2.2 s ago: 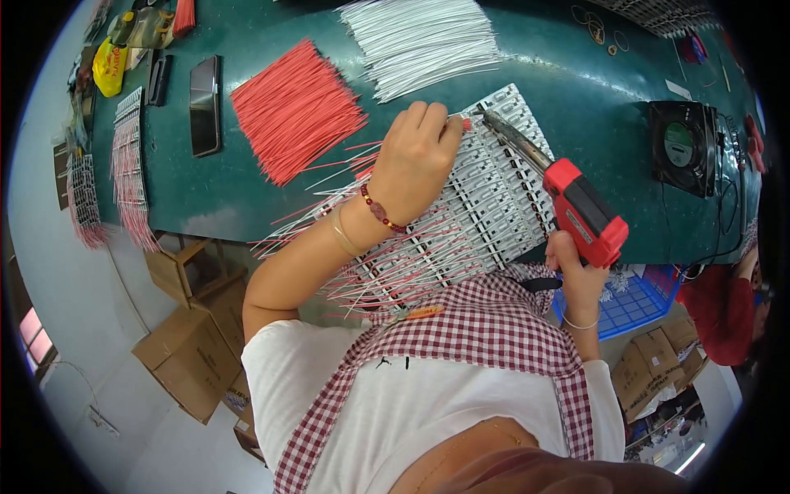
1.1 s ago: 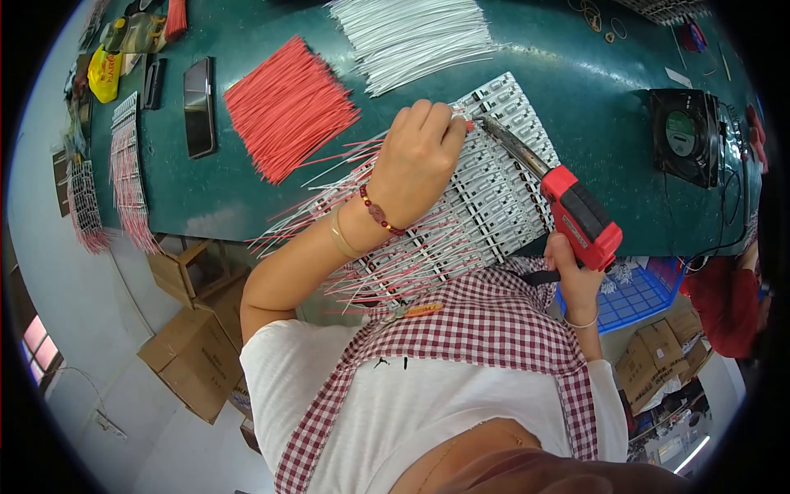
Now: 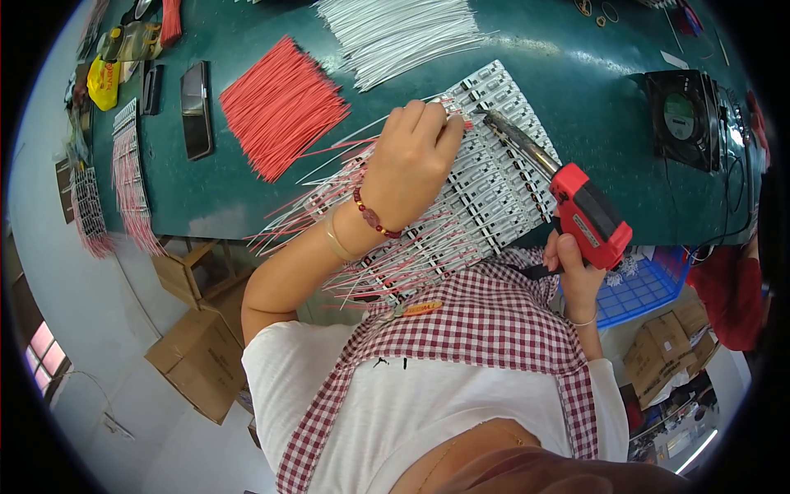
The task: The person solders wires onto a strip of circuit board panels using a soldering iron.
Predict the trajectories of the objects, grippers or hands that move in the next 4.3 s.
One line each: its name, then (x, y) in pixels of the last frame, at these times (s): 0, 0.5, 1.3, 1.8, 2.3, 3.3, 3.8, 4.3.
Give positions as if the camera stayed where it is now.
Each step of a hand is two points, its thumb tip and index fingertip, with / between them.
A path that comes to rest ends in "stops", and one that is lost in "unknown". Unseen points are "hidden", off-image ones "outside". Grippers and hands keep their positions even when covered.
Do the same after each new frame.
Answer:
red soldering gun: (584, 210) (575, 218) (581, 225) (574, 228) (581, 230) (591, 239) (581, 242) (583, 246)
small bunch of red wires: (370, 154) (372, 155) (378, 164) (377, 163) (377, 163) (377, 168) (387, 172) (386, 173)
left hand: (446, 136)/(456, 120) (450, 139)/(458, 126) (455, 149)/(468, 136) (461, 149)/(458, 144) (454, 147)/(457, 141) (456, 145)/(458, 141) (457, 162)/(477, 147) (461, 159)/(473, 149)
right hand: (562, 234)/(559, 207) (538, 245)/(548, 228) (556, 247)/(558, 219) (550, 250)/(553, 228) (553, 251)/(557, 222) (558, 259)/(565, 225) (553, 263)/(556, 230) (548, 263)/(551, 248)

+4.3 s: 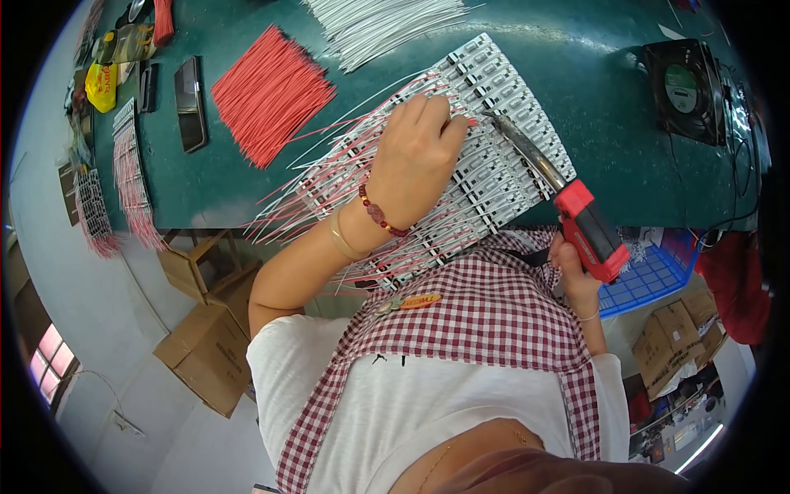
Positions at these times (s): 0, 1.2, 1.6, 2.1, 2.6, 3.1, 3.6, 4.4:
red soldering gun: (586, 225) (580, 232) (581, 232) (592, 236) (584, 241) (592, 244) (584, 246) (581, 246)
small bunch of red wires: (374, 153) (383, 159) (385, 160) (385, 160) (391, 167) (394, 168) (398, 176) (398, 173)
left hand: (451, 135)/(463, 124) (459, 145)/(474, 133) (459, 144)/(472, 133) (460, 143)/(473, 130) (464, 159)/(480, 143) (470, 153)/(478, 144) (475, 165)/(488, 153) (476, 159)/(480, 154)
right hand: (550, 244)/(553, 228) (547, 252)/(550, 235) (550, 251)/(553, 235) (556, 253)/(561, 236) (551, 257)/(555, 240) (557, 260)/(561, 244) (553, 262)/(555, 247) (550, 259)/(554, 246)

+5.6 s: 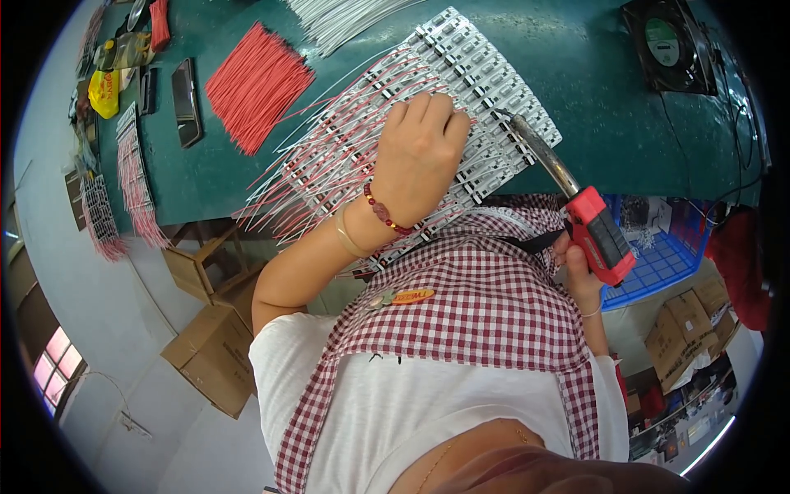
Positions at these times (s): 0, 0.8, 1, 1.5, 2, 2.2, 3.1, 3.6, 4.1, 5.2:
red soldering gun: (597, 230) (580, 233) (590, 236) (590, 245) (586, 244) (588, 244) (568, 187) (561, 192) (578, 191) (743, 164)
left hand: (454, 130)/(461, 124) (463, 142)/(474, 133) (460, 150)/(463, 142) (469, 143)/(469, 139) (471, 138)/(468, 137) (471, 137)/(467, 138) (433, 87)/(429, 83) (437, 83)/(430, 83) (436, 79)/(430, 81) (259, 75)/(256, 70)
right hand: (561, 240)/(564, 225) (549, 249)/(551, 236) (554, 250)/(558, 236) (557, 259)/(558, 247) (552, 258)/(556, 245) (554, 260)/(555, 246) (538, 210)/(540, 195) (529, 213)/(535, 204) (547, 211)/(549, 180) (730, 153)/(724, 145)

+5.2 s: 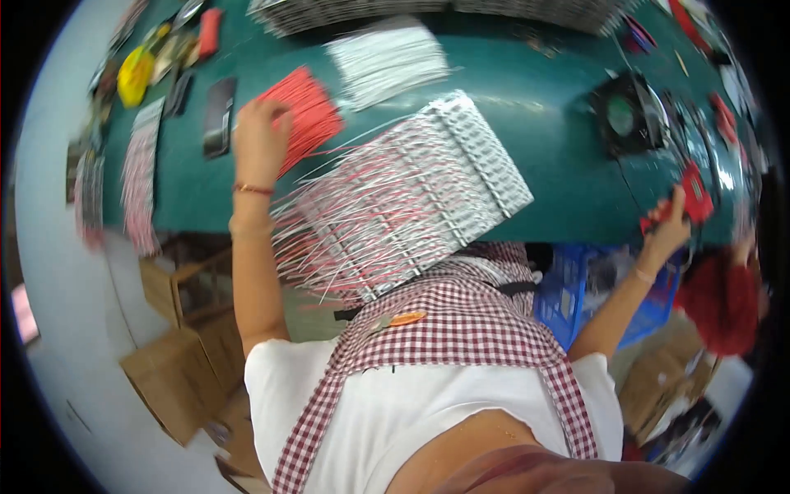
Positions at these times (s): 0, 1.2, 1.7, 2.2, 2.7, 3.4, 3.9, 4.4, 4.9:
red soldering gun: (694, 195) (687, 244) (565, 276) (552, 286) (550, 286) (571, 279) (571, 278) (556, 292) (555, 295)
red wire: hidden (311, 109) (433, 206) (432, 207) (433, 207) (395, 209) (446, 212) stops
left hand: (287, 115)/(285, 109) (324, 109)/(325, 102) (453, 212)/(470, 205) (452, 215)/(467, 205) (453, 216)/(468, 205) (391, 222)/(401, 212) (463, 218)/(472, 213) stops
right hand: (681, 190)/(676, 185) (672, 243)/(666, 220) (548, 295)/(545, 267) (525, 299)/(529, 291) (525, 300)/(526, 290) (541, 292)/(538, 280) (549, 295)/(546, 270) (527, 305)/(531, 293) (526, 308)/(527, 300)

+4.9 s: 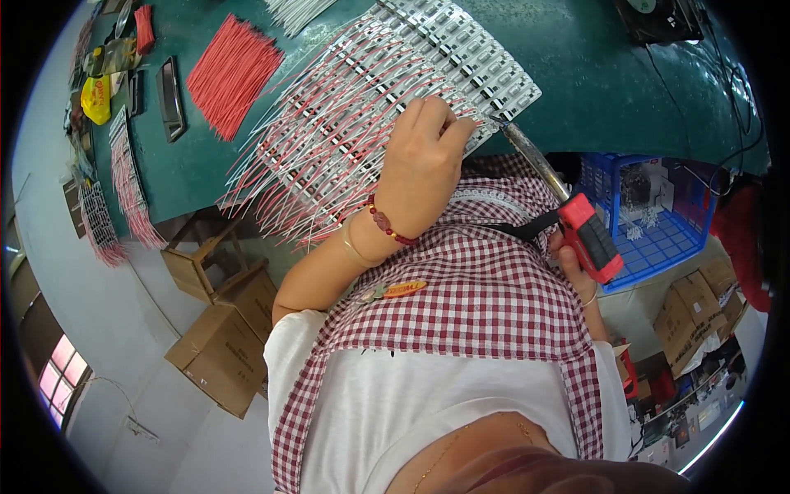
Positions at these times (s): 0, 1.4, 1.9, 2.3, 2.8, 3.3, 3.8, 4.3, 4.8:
red soldering gun: (588, 232) (598, 231) (589, 233) (590, 231) (624, 208) (681, 194) (702, 159) (704, 136) (716, 143)
circuit board panel with red and white wires: (391, 107) (391, 107) (391, 107) (391, 107) (387, 118) (246, 99) (73, 200) (123, 176) (123, 183)
red wire: (438, 131) (456, 140) hidden hidden hidden hidden hidden hidden hidden
left hand: (455, 142)/(471, 126) (470, 138)/(470, 135) (469, 130)/(465, 124) (467, 128)/(463, 124) (406, 175)/(415, 128) (228, 153)/(226, 103) (81, 218)/(75, 207) (142, 152)/(129, 161) (140, 165)/(128, 173)
right hand: (552, 246)/(553, 236) (568, 252)/(566, 214) (556, 243)/(557, 232) (558, 246)/(555, 236) (603, 229)/(590, 189) (664, 204)/(648, 165) (689, 166)/(666, 125) (686, 128)/(659, 86) (701, 130)/(673, 87)

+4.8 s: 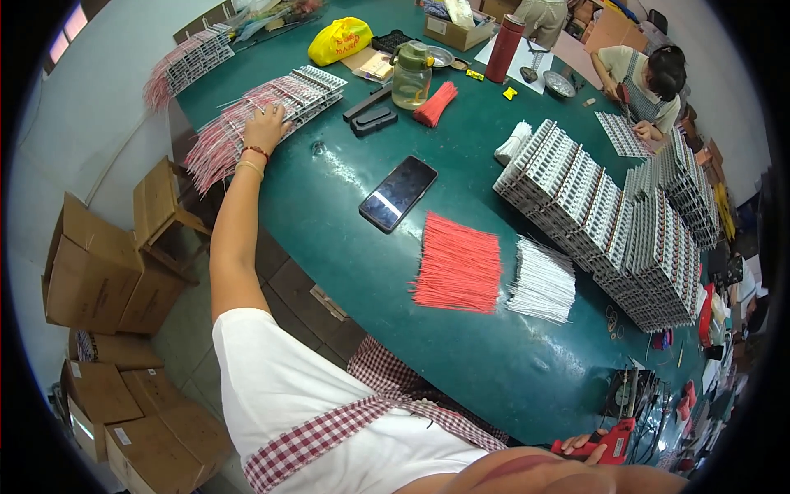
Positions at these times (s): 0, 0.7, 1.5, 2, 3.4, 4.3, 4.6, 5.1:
red soldering gun: (615, 441) (611, 448) (604, 472) (607, 450) (595, 435) (597, 411) (608, 423) (546, 400)
bare circuit board panel: (570, 183) (570, 183) (577, 176) (514, 374) (543, 368) stops
small bunch of white wires: hidden hidden hidden hidden (540, 270) (477, 357) (445, 346) (451, 330)
left hand: (288, 126)/(278, 111) (298, 127)/(287, 99) (534, 134)/(523, 120) (469, 392)/(470, 351) (559, 274)/(557, 271) (503, 362)/(503, 362) (467, 353)/(481, 350) (470, 338)/(492, 333)
right hand: (610, 436)/(607, 420) (603, 452)/(601, 436) (596, 475)/(598, 455) (601, 459)/(596, 440) (589, 441)/(582, 427) (592, 417)/(582, 406) (598, 432)/(586, 417) (526, 411)/(523, 405)

